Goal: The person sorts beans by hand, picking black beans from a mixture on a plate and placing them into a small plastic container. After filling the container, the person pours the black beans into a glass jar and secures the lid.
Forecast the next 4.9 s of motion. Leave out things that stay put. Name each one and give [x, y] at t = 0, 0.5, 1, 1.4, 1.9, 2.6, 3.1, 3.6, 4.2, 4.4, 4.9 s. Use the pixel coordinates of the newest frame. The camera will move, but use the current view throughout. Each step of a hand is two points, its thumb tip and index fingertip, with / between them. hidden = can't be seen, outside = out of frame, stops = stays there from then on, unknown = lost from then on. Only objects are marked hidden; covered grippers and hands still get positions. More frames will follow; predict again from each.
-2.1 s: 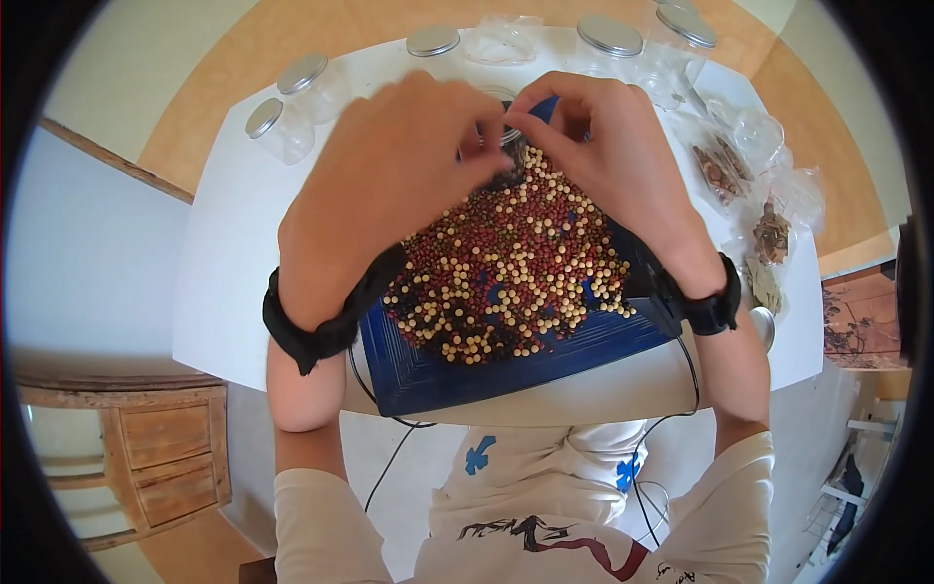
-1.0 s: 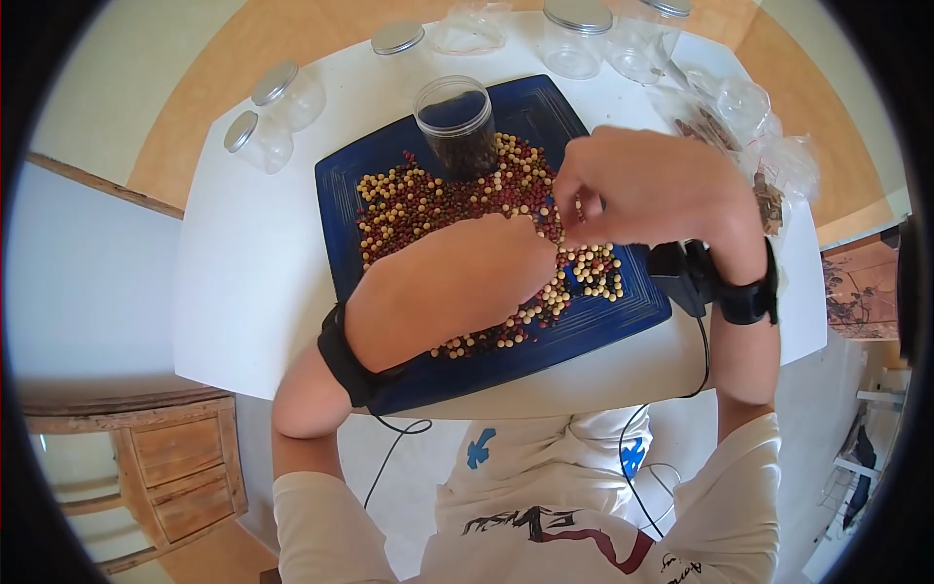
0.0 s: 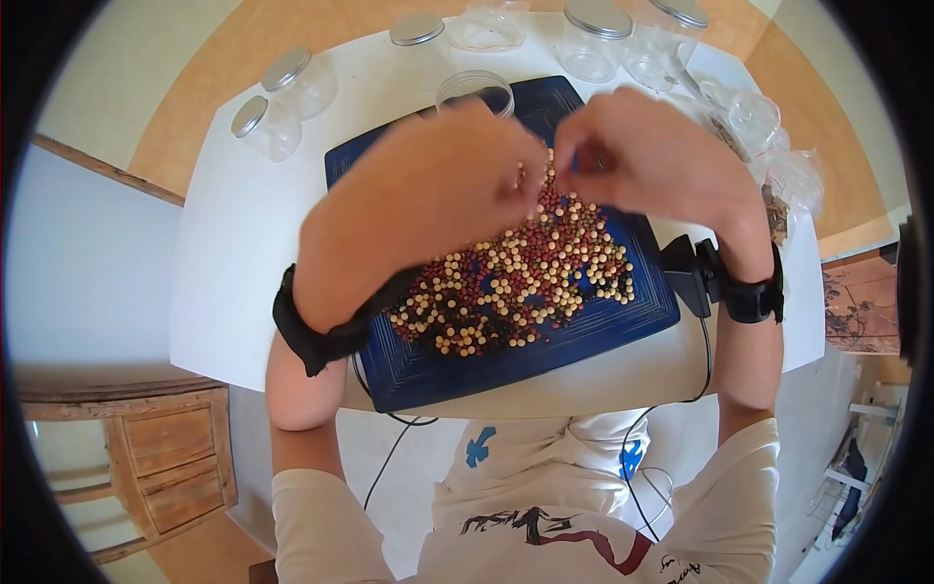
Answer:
black bean: hidden hidden hidden hidden hidden hidden hidden [517, 134] [492, 71] hidden hidden
left hand: [527, 178]/[509, 161] [539, 303]/[536, 301] [530, 301]/[529, 299] [525, 298]/[533, 293] [522, 290]/[522, 287] [523, 276]/[522, 281] [518, 263]/[516, 251] [434, 81]/[426, 69] [469, 266]/[480, 250] [485, 277]/[498, 266] [509, 293]/[514, 286]
right hand: [574, 173]/[569, 162] [510, 108]/[516, 103] [528, 119]/[535, 110] [542, 169]/[550, 156] [562, 191]/[563, 176] [599, 278]/[579, 248] [598, 268]/[591, 249] [538, 143]/[541, 134] [509, 77]/[502, 59] [524, 75]/[522, 59] [549, 186]/[551, 168]

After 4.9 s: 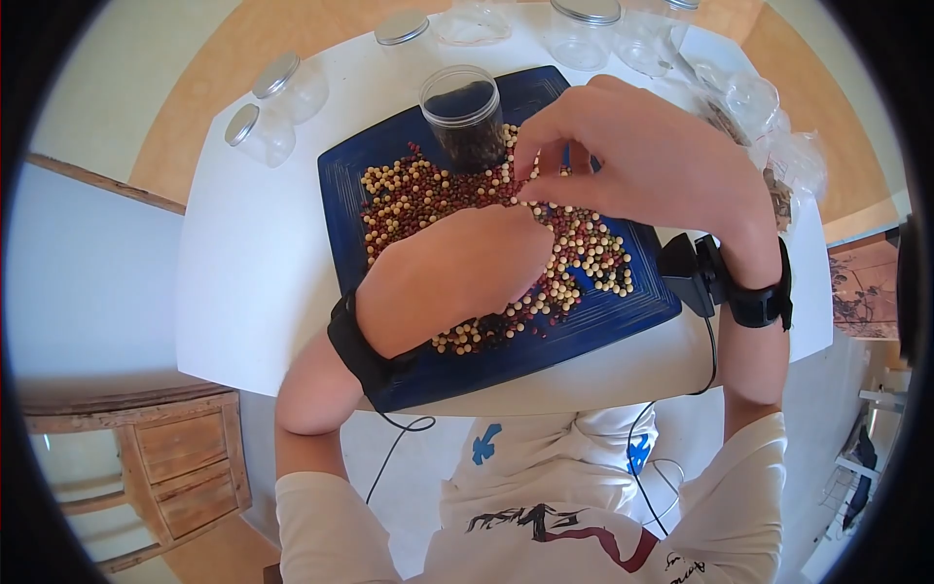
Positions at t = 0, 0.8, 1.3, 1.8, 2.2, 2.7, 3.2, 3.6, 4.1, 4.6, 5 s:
black bean: hidden hidden hidden [488, 105] [486, 68] [512, 89] [494, 65] hidden hidden hidden hidden
left hand: [503, 289]/[508, 281] [446, 90]/[430, 74] [507, 271]/[509, 261] [522, 314]/[528, 305] [517, 303]/[523, 301] [488, 228]/[500, 213] [445, 105]/[447, 72] [531, 299]/[545, 285] [549, 300]/[539, 302] [471, 138]/[484, 110] [502, 197]/[512, 178]
right hand: [534, 178]/[537, 159] [584, 268]/[570, 244] [588, 272]/[567, 249] [507, 119]/[504, 103] [497, 77]/[496, 65] [527, 97]/[531, 90] [508, 70]/[514, 62] [489, 72]/[475, 48] [547, 127]/[533, 117] [600, 240]/[593, 224] [586, 244]/[587, 234]

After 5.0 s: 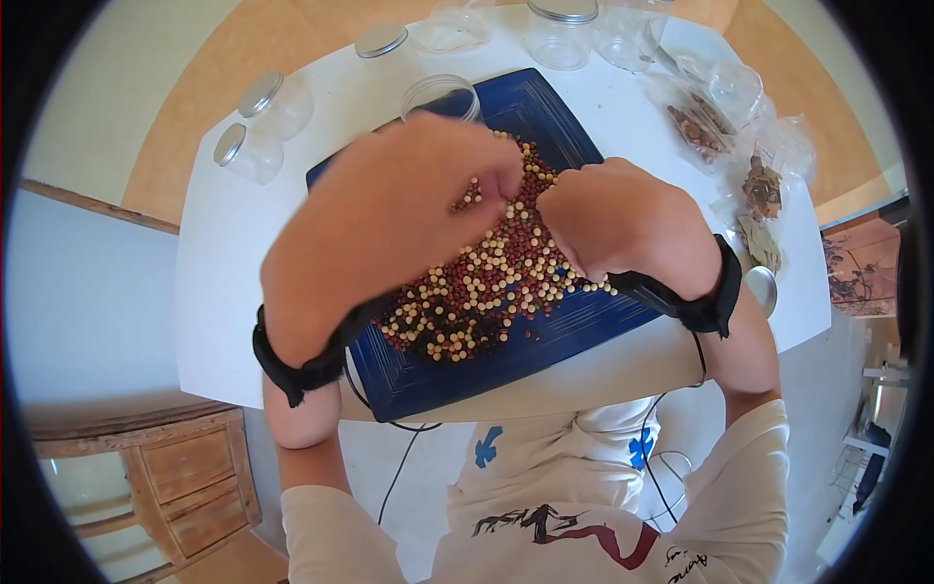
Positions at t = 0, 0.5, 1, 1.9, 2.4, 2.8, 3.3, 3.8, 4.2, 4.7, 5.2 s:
left hand: [485, 205]/[495, 186] [549, 298]/[542, 297] [547, 300]/[542, 293] [468, 171]/[479, 139] [564, 300]/[577, 289] [575, 292]/[586, 286] [573, 296]/[577, 290] [551, 304]/[549, 298] [547, 312]/[546, 306] [438, 101]/[435, 81] [422, 83]/[412, 63]
right hand: [574, 245]/[573, 235] [497, 137]/[490, 123] [483, 91]/[472, 69] [563, 240]/[564, 238] [539, 141]/[537, 133] [490, 87]/[478, 72] [521, 113]/[506, 92] [540, 155]/[535, 140] [563, 179]/[559, 160] [624, 234]/[599, 221] [584, 223]/[579, 218]

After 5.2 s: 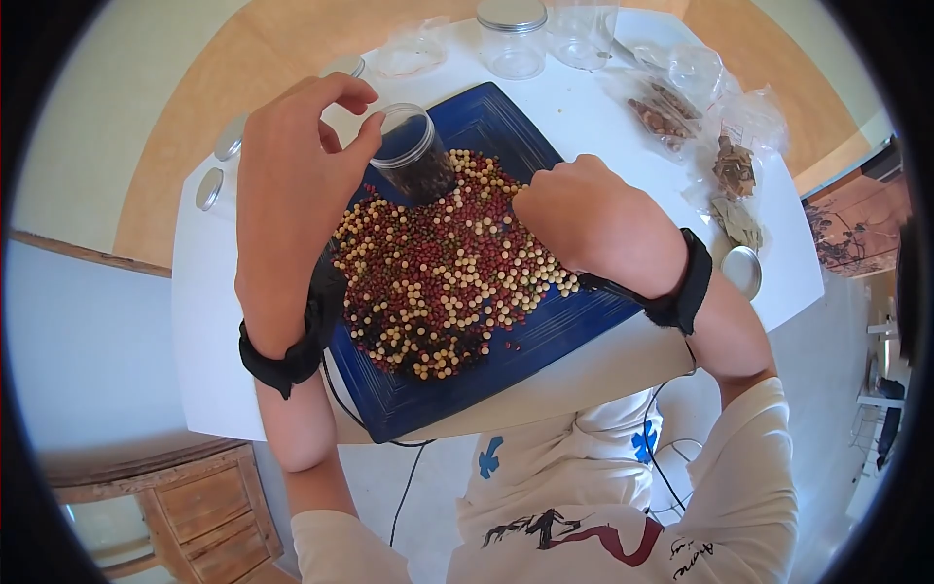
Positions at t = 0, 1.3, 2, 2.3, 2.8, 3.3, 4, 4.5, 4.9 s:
black bean: hidden [454, 173] [416, 125] [413, 133] [411, 137] hidden hidden hidden hidden
black bean: hidden hidden hidden hidden [428, 266] [365, 141] hidden hidden hidden
left hand: [373, 118]/[363, 100] [477, 338]/[474, 342] [473, 339]/[481, 338] [468, 329]/[485, 324] [402, 271]/[416, 258] [348, 154]/[352, 123] [361, 145]/[361, 128] [454, 332]/[465, 316] [456, 332]/[468, 316]
right hand: [550, 230]/[545, 226] [482, 182]/[495, 165] [437, 122]/[436, 110] [431, 122]/[438, 115] [425, 124]/[435, 117] [426, 123]/[426, 113] [511, 181]/[506, 170] [540, 235]/[532, 225] [547, 231]/[534, 217]

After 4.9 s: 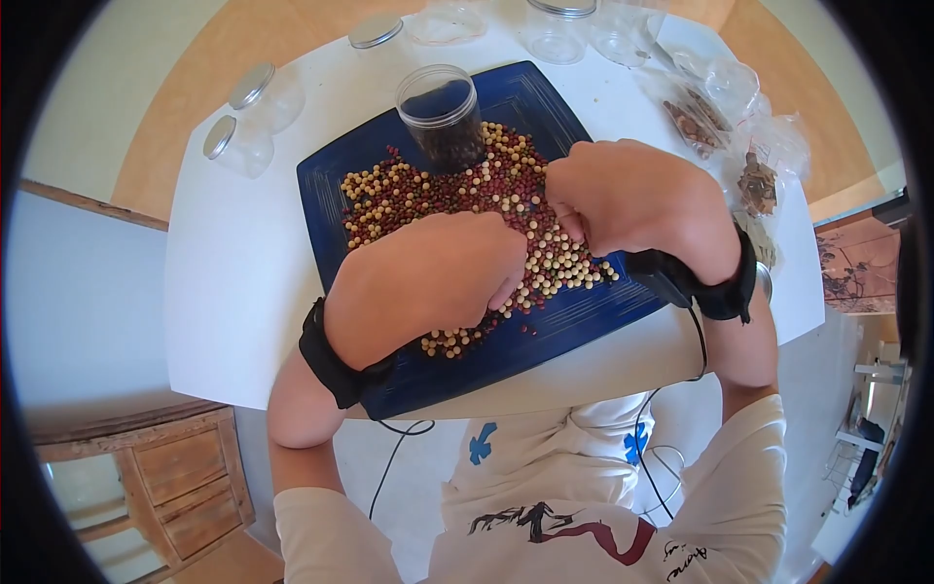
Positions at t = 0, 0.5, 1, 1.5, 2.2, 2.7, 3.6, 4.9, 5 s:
left hand: [471, 309]/[485, 294] [486, 280]/[481, 277] [483, 288]/[488, 294] [484, 308]/[488, 305] [470, 316]/[487, 303] [476, 291]/[489, 285] [447, 252]/[456, 236] [416, 202]/[397, 177] [422, 239]/[406, 214]
right hand: [580, 217]/[569, 200] [574, 225]/[567, 214] [546, 167]/[562, 158] [507, 126]/[508, 119] [528, 173]/[526, 162] [540, 189]/[527, 169] [589, 244]/[578, 228] [457, 66]/[455, 52] [471, 37]/[466, 25]

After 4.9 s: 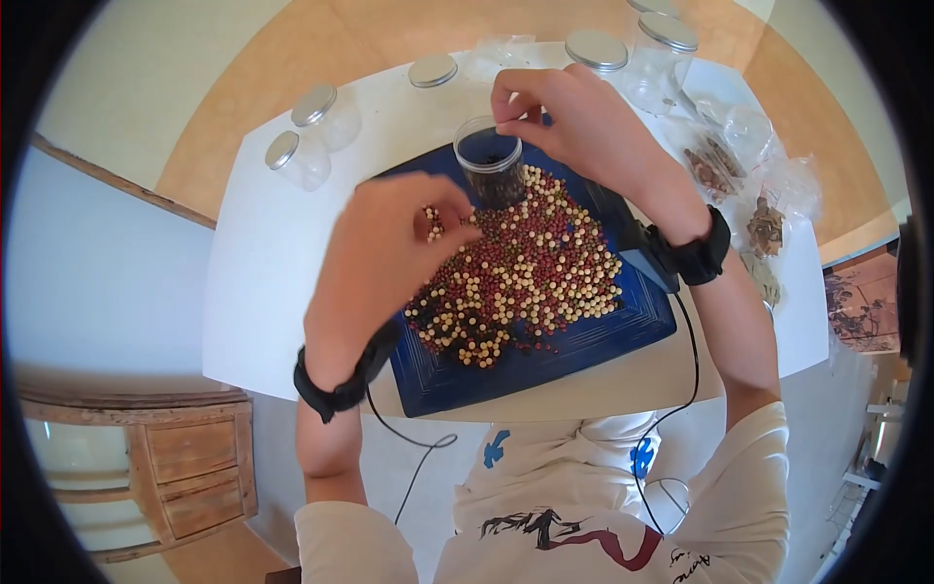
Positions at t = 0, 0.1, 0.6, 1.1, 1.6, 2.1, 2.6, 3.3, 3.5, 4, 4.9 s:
left hand: [471, 235]/[457, 213] [472, 265]/[461, 243] [473, 329]/[472, 291] [466, 321]/[471, 299] [463, 327]/[464, 308] [459, 324]/[463, 304] [469, 330]/[475, 317] [479, 332]/[482, 322] [479, 336]/[480, 323] [469, 335]/[475, 321] [435, 169]/[434, 152]
right hand: [510, 123]/[508, 111] [522, 101]/[519, 89] [645, 143]/[629, 116] [529, 78]/[527, 78] [537, 78]/[534, 79] [484, 120]/[484, 108] [557, 253]/[554, 234] [636, 288]/[622, 276] [626, 284]/[627, 280] [622, 299]/[615, 295] [562, 171]/[557, 159]

